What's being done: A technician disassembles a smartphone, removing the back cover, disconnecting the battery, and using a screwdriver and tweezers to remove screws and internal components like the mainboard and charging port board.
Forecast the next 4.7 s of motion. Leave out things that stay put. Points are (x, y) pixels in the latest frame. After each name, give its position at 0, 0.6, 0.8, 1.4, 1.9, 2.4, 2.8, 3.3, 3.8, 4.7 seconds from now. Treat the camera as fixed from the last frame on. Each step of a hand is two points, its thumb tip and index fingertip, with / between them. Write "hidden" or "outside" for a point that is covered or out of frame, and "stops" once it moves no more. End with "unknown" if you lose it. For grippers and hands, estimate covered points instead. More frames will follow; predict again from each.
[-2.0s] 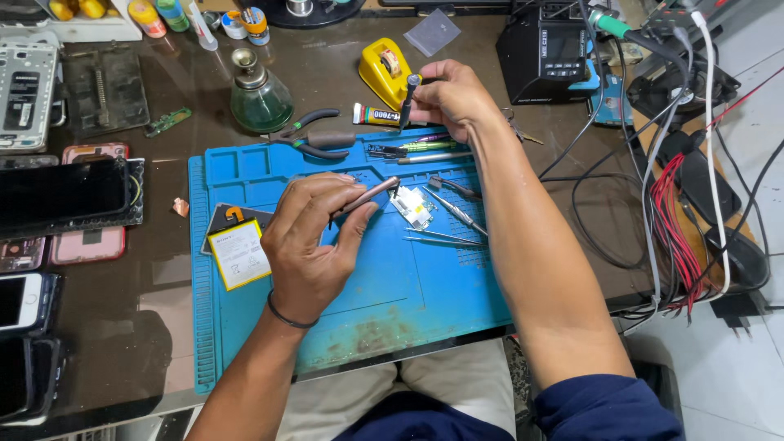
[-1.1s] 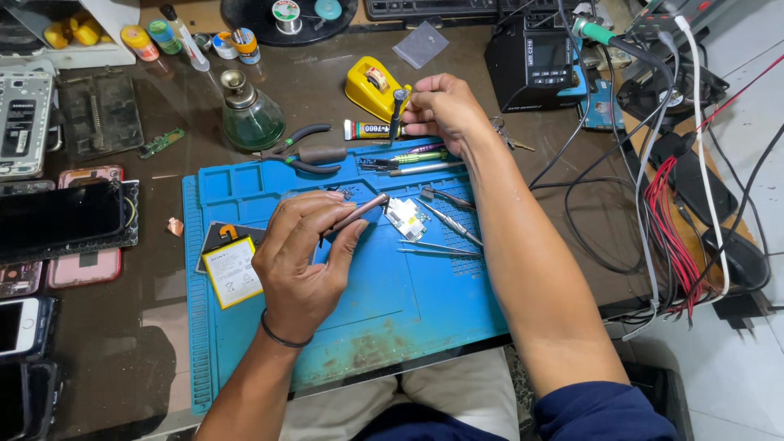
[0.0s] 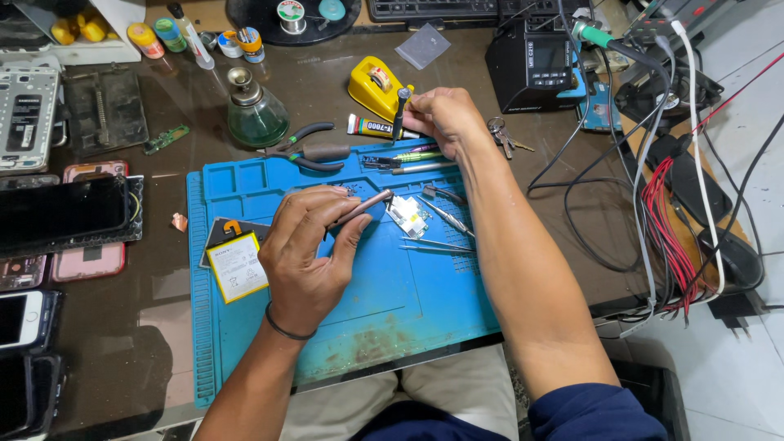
rose-gold smartphone with black screen: (360, 209) (355, 212) (348, 217) (365, 228) (368, 231) (370, 234) (371, 237) (368, 227) (360, 220) (409, 202)
left hand: (367, 210)/(358, 201) (363, 212)/(355, 202) (358, 215)/(346, 209) (370, 224)/(363, 227) (373, 228)/(366, 231) (377, 230)/(371, 231) (382, 228)/(373, 233) (373, 227)/(366, 231) (367, 220)/(360, 221) (360, 214)/(344, 185)
right hand: (412, 96)/(412, 104) (408, 105)/(406, 109) (421, 97)/(418, 104) (393, 215)/(384, 223) (390, 215)/(383, 225) (387, 213)/(385, 225) (382, 211)/(384, 224) (387, 211)/(383, 222) (374, 197)/(396, 195) (436, 212)/(440, 195)

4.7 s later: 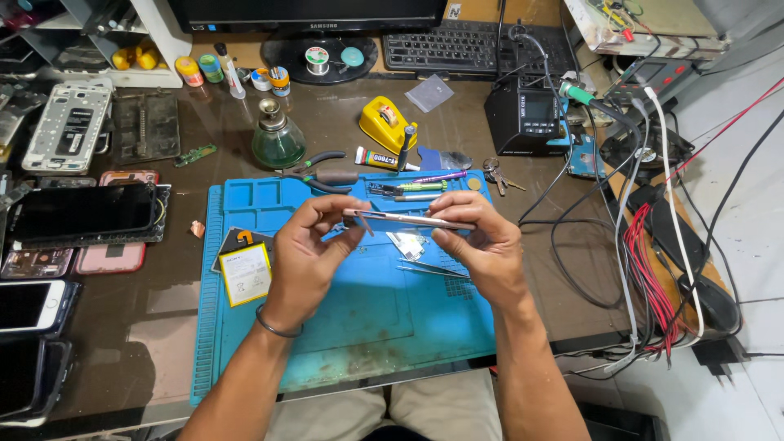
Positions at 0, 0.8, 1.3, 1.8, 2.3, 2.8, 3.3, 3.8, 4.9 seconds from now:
rose-gold smartphone with black screen: (408, 220) (391, 239) (369, 207) (383, 217) (383, 219) (384, 224) (387, 243) (396, 243) (369, 223)
left hand: (364, 228)/(353, 202) (388, 247)/(388, 242) (346, 208)/(352, 205) (366, 221)/(373, 219) (364, 227)/(367, 224) (379, 235)/(379, 228) (386, 249)/(390, 237) (391, 249)/(394, 245) (365, 230)/(365, 229)
right hand: (431, 231)/(436, 216) (408, 241)/(403, 235) (387, 242)/(392, 223) (393, 230)/(403, 223) (404, 225)/(409, 225) (400, 219)/(434, 158) (399, 240)/(400, 231) (402, 244)/(402, 238) (409, 125)/(407, 123)

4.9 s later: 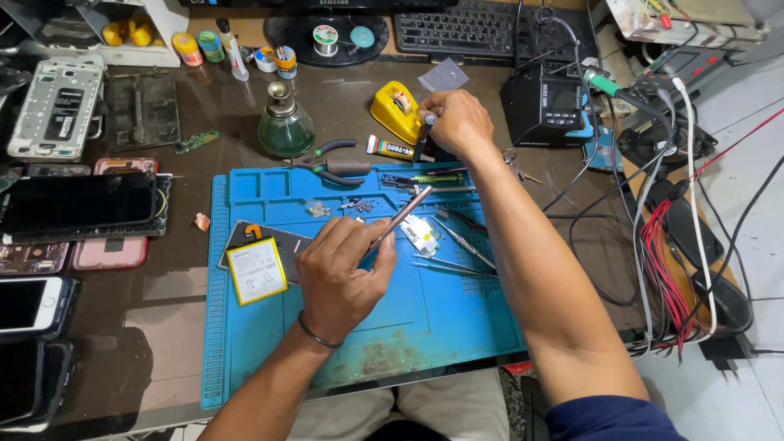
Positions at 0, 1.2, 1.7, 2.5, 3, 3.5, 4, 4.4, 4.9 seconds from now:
left hand: (390, 230)/(390, 228) (393, 233)/(396, 232) (395, 234)/(398, 233) (394, 234)/(394, 234) (393, 235)/(395, 230) (393, 237)/(399, 233) (402, 243)/(405, 238) (407, 248)/(407, 241) (407, 253)/(407, 243)
right hand: (425, 113)/(423, 111) (435, 127)/(437, 127) (439, 131)/(441, 131) (438, 129)/(432, 136) (464, 147)/(462, 146) (423, 223)/(414, 222) (425, 226)/(419, 227) (429, 226)/(422, 230) (424, 226)/(421, 233)

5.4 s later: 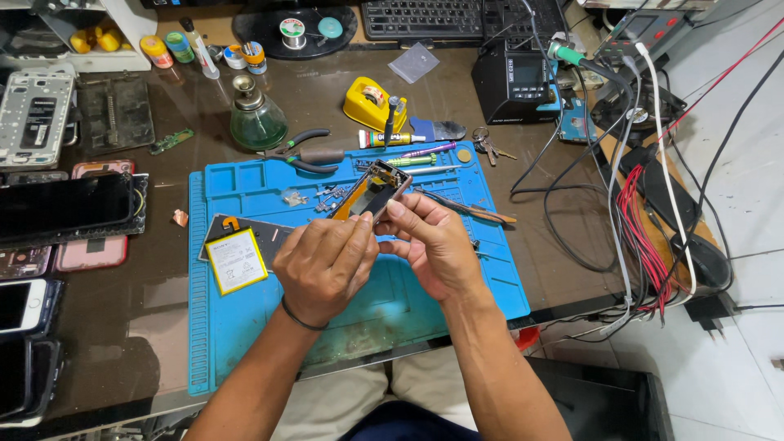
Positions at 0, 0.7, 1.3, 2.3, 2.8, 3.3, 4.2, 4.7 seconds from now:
rose-gold smartphone with black screen: (370, 198) (367, 213) (372, 201) (324, 182) (326, 181) (327, 182) stops
left hand: (370, 233)/(373, 220) (365, 219)/(361, 214) (355, 203)/(353, 185) (323, 195)/(320, 177) (323, 196)/(320, 178) (325, 196)/(321, 179) (329, 197)/(325, 180) (329, 198)/(326, 183)
right hand: (391, 205)/(389, 210) (384, 199)/(391, 184) (401, 195)/(392, 187) (391, 96)/(390, 108) (390, 98)/(389, 101) (404, 92)/(395, 89) (410, 108)/(415, 93) (412, 119)/(417, 107)

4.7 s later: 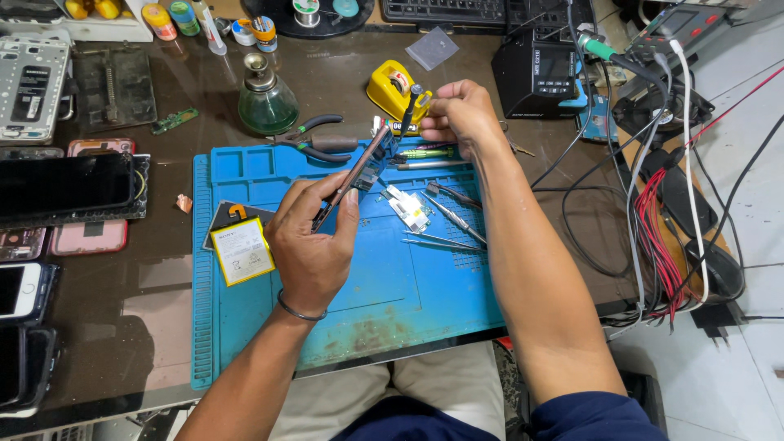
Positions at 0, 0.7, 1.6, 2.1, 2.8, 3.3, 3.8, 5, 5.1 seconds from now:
rose-gold smartphone with black screen: (354, 176) (357, 179) (371, 188) (376, 181) (387, 188) (392, 182) (393, 183) (403, 177) (398, 177)
left hand: (350, 191)/(348, 174) (350, 191)/(350, 174) (364, 195)/(351, 169) (368, 203)/(346, 153) (370, 205)/(375, 181) (373, 207)/(395, 199) (370, 205)/(384, 201) (372, 199)/(358, 184) (362, 194)/(347, 182)
right hand: (431, 107)/(437, 95) (431, 107)/(431, 110) (429, 108)/(422, 119) (464, 136)/(457, 140) (390, 201)/(383, 205) (389, 205)/(382, 210) (383, 206)/(378, 211) (388, 189)/(418, 178) (386, 190)/(416, 178)

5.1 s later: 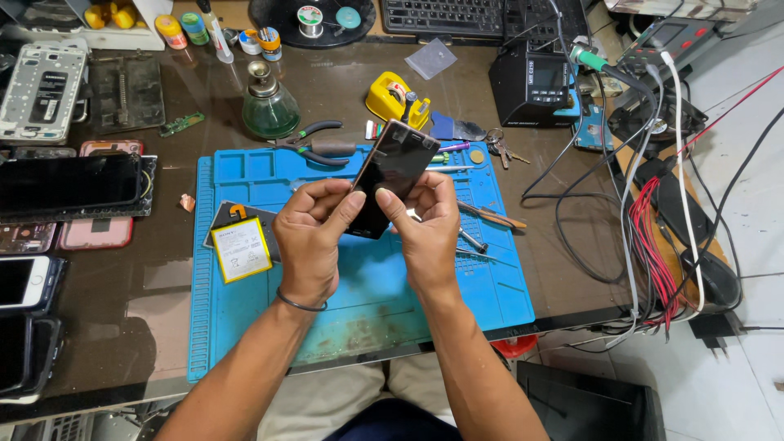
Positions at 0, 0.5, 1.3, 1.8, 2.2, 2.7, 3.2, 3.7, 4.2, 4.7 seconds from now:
rose-gold smartphone with black screen: (391, 179) (398, 174) (359, 202) stops
left hand: (355, 195)/(342, 183) (358, 217)/(295, 129) (352, 206)/(357, 145) (325, 174)/(352, 152) (329, 178)/(356, 155) (330, 177)/(355, 155) (331, 179)/(358, 161) (332, 178)/(358, 157) stops
right hand: (378, 191)/(408, 180) (419, 164)/(410, 169) (436, 106)/(427, 84) (422, 102)/(417, 97) (421, 101)/(412, 102) (429, 112)/(426, 115) (431, 110)/(437, 103) (433, 118)/(430, 117) (434, 119)/(431, 117) (439, 118)/(435, 121)

